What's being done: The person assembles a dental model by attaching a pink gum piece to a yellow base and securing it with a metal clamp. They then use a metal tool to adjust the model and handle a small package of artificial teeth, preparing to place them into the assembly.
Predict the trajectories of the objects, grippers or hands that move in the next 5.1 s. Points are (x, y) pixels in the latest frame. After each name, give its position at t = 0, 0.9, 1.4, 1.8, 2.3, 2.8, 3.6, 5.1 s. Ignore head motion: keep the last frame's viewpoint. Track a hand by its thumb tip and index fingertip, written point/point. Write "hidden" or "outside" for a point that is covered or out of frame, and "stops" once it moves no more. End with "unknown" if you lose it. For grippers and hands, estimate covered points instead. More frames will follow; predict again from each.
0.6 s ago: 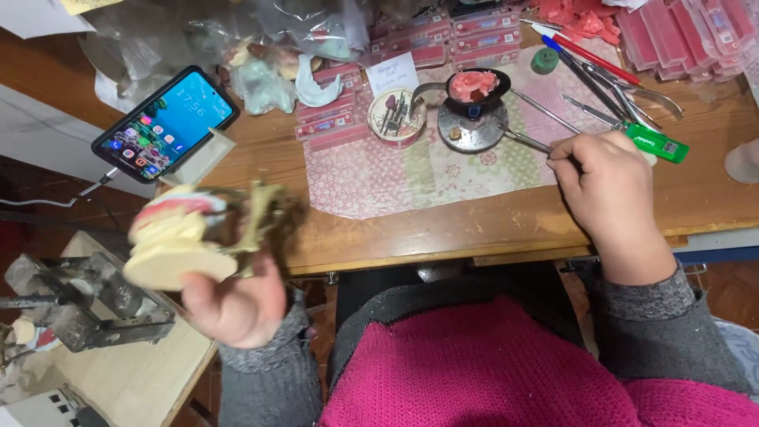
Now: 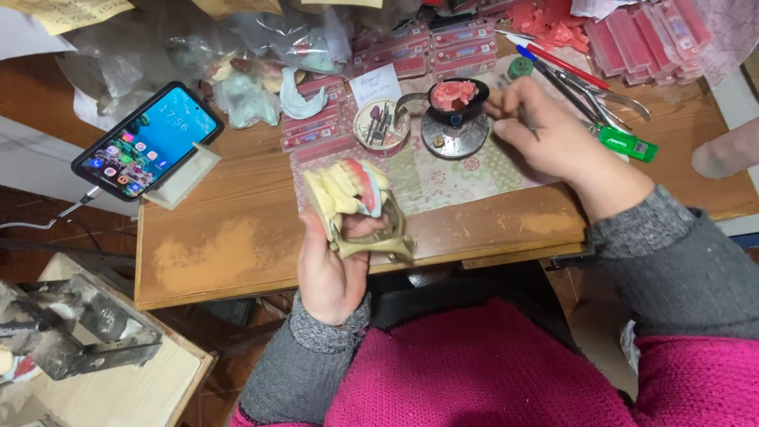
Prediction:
yellow dental model with pink gums on a metal articulator: (358, 208) (394, 197) (398, 202) (396, 202) (403, 205) stops
slim metal wax spatula: (537, 151) (539, 145) (533, 145) (536, 132) (543, 109) (500, 169) (529, 141) (488, 183)
round metal alcohol burner: (454, 132) (457, 153) stops
left hand: (301, 216)/(340, 186) (354, 200)/(368, 154) (368, 209)/(375, 158) (373, 211)/(372, 157) (375, 212)/(378, 160) (370, 215)/(381, 163) stops
right hand: (500, 125)/(512, 114) (532, 130)/(506, 130) (529, 136)/(520, 134) (553, 114)/(532, 122) (553, 91)/(532, 102) (532, 145)/(502, 162) (561, 128)/(529, 145) (509, 170)/(486, 182)

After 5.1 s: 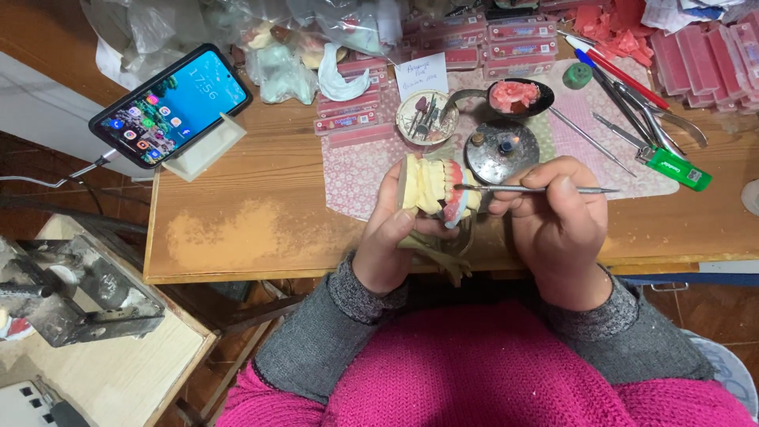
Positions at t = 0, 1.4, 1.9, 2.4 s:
slim metal wax spatula: (536, 190) (597, 120) (539, 192) (538, 193)
right hand: (563, 179)/(534, 189) (625, 106)/(587, 115) (563, 179)/(534, 189) (564, 187)/(534, 194)

